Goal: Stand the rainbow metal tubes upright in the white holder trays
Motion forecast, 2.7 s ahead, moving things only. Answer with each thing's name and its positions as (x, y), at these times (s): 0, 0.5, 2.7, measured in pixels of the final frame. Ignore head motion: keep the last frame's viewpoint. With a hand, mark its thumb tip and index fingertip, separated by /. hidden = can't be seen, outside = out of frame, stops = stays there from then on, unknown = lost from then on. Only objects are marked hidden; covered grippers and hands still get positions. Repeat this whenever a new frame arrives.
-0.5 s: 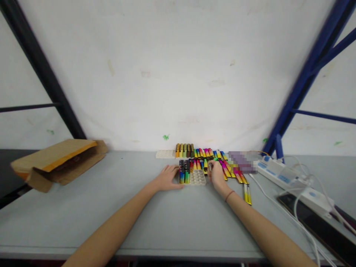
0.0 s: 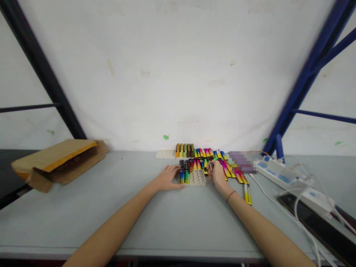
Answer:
rainbow metal tube: (211, 167) hidden (192, 163)

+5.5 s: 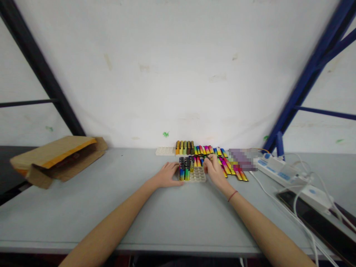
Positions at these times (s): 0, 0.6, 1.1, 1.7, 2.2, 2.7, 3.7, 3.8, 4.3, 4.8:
green-gold rainbow metal tube: (213, 159) (213, 159) (213, 159) (214, 158) (218, 154) (213, 154) (216, 162) (217, 163) (218, 163) (221, 162)

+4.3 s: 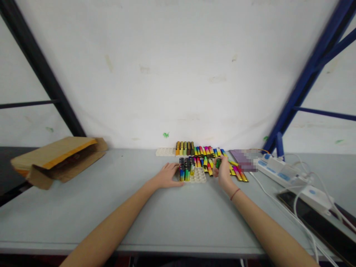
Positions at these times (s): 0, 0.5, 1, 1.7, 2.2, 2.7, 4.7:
green-gold rainbow metal tube: (218, 163) (221, 163) (211, 167) (193, 172) stops
green-gold rainbow metal tube: (210, 170) (210, 170) (210, 170) (210, 170) (210, 170) (208, 169) (216, 164)
right hand: (220, 155)/(217, 162) (223, 155)/(220, 161) (210, 156)/(210, 159) (196, 170)/(193, 166) (211, 165)/(204, 160) (207, 166)/(203, 164) (217, 155)/(215, 163)

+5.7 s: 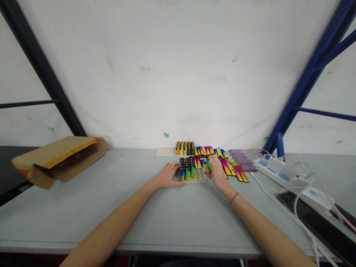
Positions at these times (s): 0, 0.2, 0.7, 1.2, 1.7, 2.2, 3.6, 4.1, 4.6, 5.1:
green-gold rainbow metal tube: (209, 167) (199, 173) (193, 174) stops
green-gold rainbow metal tube: hidden hidden hidden hidden (233, 162) (230, 157) hidden (214, 166) (214, 166) (208, 168)
right hand: (208, 157)/(208, 163) (198, 166)/(197, 167) (196, 170)/(192, 167) (199, 166)/(198, 163) (235, 161)/(232, 160) (236, 161)/(233, 159) unknown

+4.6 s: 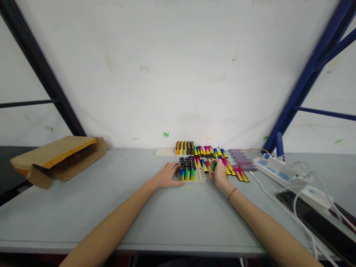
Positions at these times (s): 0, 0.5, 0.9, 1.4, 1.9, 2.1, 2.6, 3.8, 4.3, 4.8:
green-gold rainbow metal tube: (214, 165) (208, 167) (197, 164) stops
pink-gold rainbow metal tube: (244, 176) (244, 176) (244, 176) (244, 176) (244, 176) (244, 176) (243, 176) (218, 162) (217, 163) (214, 163)
right hand: (215, 157)/(213, 165) (207, 157)/(206, 162) (200, 163)/(197, 161) (199, 163)/(196, 159) (219, 159)/(215, 153) (242, 167)/(241, 168) (239, 173)/(241, 175) (219, 155)/(214, 163) (217, 154)/(212, 164) (214, 153)/(210, 162)

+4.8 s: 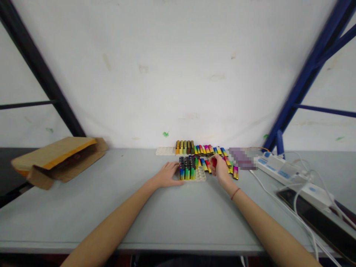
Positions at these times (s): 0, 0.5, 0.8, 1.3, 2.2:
pink-gold rainbow metal tube: (214, 162) (198, 164) stops
right hand: (214, 152)/(210, 161) (200, 163)/(197, 160) (200, 164)/(195, 159) (201, 164)/(195, 158) (235, 170)/(236, 170)

